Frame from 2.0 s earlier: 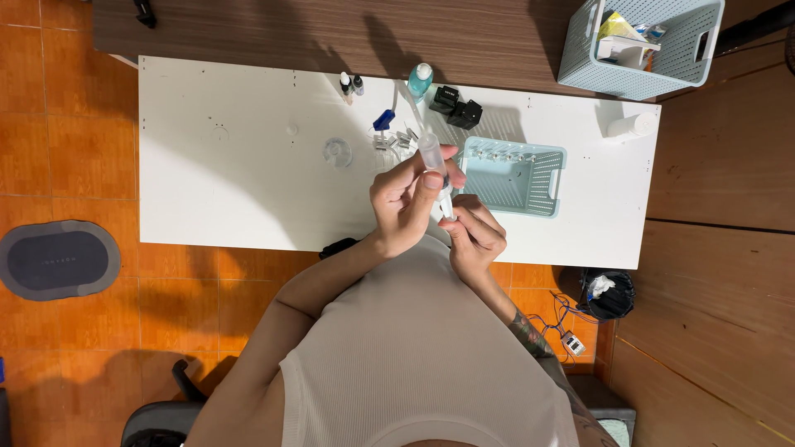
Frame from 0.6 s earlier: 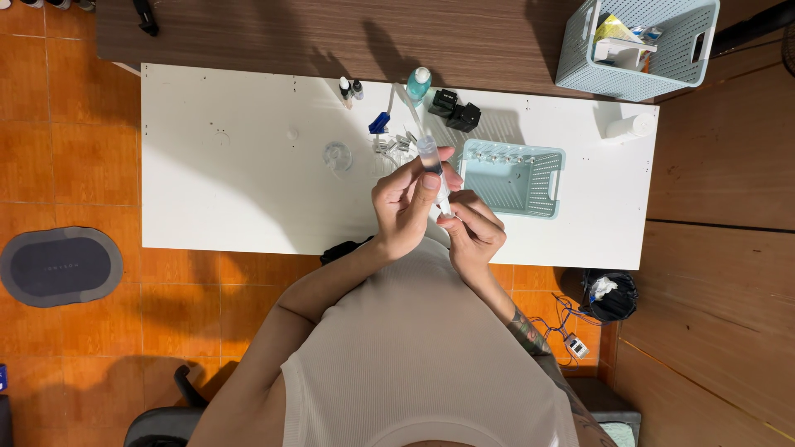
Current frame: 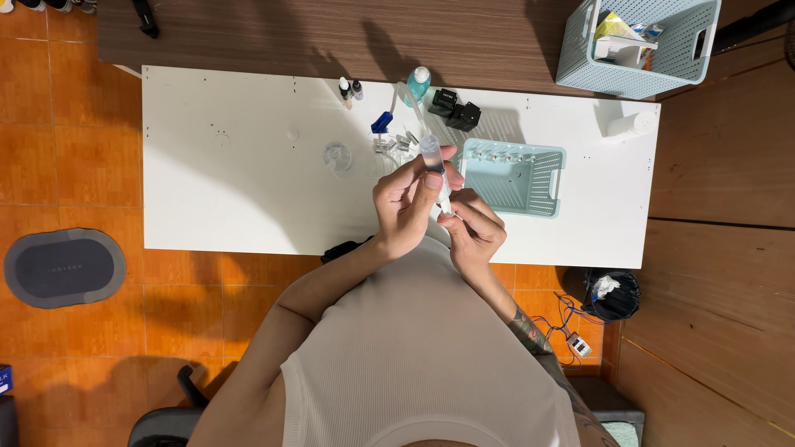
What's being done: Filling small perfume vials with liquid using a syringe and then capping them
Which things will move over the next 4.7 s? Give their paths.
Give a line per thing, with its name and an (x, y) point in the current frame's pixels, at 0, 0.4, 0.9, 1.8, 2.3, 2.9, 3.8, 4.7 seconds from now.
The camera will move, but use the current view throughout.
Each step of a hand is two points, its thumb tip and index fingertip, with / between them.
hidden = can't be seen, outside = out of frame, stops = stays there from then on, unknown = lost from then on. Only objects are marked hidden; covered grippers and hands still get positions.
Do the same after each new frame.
clear tube with blue clip: (395, 94) (398, 94) (396, 94) (396, 95) (405, 97) (399, 97) (387, 79) (397, 80)
left hand: (436, 176)/(450, 150) (437, 176)/(452, 150) (435, 175)/(450, 149) (435, 175)/(449, 150) (444, 181)/(457, 156) (437, 176)/(452, 153) (426, 155)/(440, 130) (434, 163)/(450, 136)

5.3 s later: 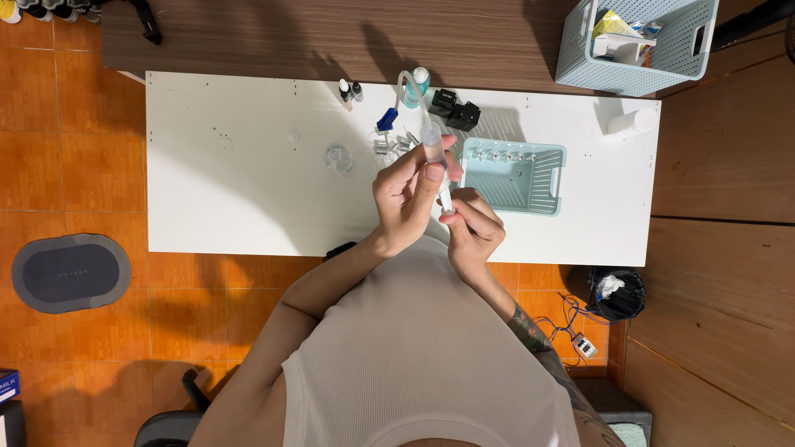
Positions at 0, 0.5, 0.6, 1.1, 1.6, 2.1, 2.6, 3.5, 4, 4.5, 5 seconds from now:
clear plastic syringe: (437, 165) (439, 166) (441, 167) (468, 182) (463, 179) (453, 198) (461, 213) (415, 205) (420, 203) (414, 210) (414, 210)
clear tube with blue clip: (401, 82) (405, 82) (406, 84) (458, 107) (414, 129) (420, 172) (395, 157) (339, 125) (331, 151) (367, 128) (370, 108)
left hand: (435, 167)/(448, 140) (437, 171)/(453, 144) (439, 172)/(456, 144) (469, 186)/(490, 165) (423, 164)/(422, 143) (437, 178)/(436, 178) (435, 175)/(435, 191) (312, 79)/(324, 72) (294, 88)/(299, 111) (354, 70)/(319, 110) (345, 52)/(324, 94)
right hand: (443, 214)/(442, 207) (442, 213)/(442, 206) (442, 214)/(442, 206) (473, 202)/(466, 183) (476, 194)/(469, 179) (455, 212)/(449, 206) (460, 226)/(459, 227) (415, 214)/(414, 209) (419, 211)/(427, 199) (397, 168)/(409, 119) (394, 163)/(379, 133)

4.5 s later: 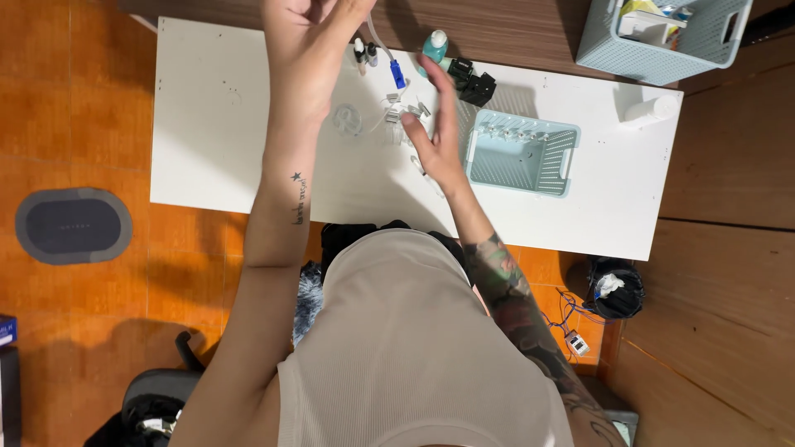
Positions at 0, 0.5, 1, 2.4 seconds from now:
clear tube with blue clip: (381, 45) (386, 42) (393, 27) (405, 42)
left hand: outside/(334, 18) outside/(340, 13) outside outside
right hand: (407, 114)/(425, 64) (404, 110)/(392, 80) (421, 99)/(401, 82) (421, 115)/(407, 85)

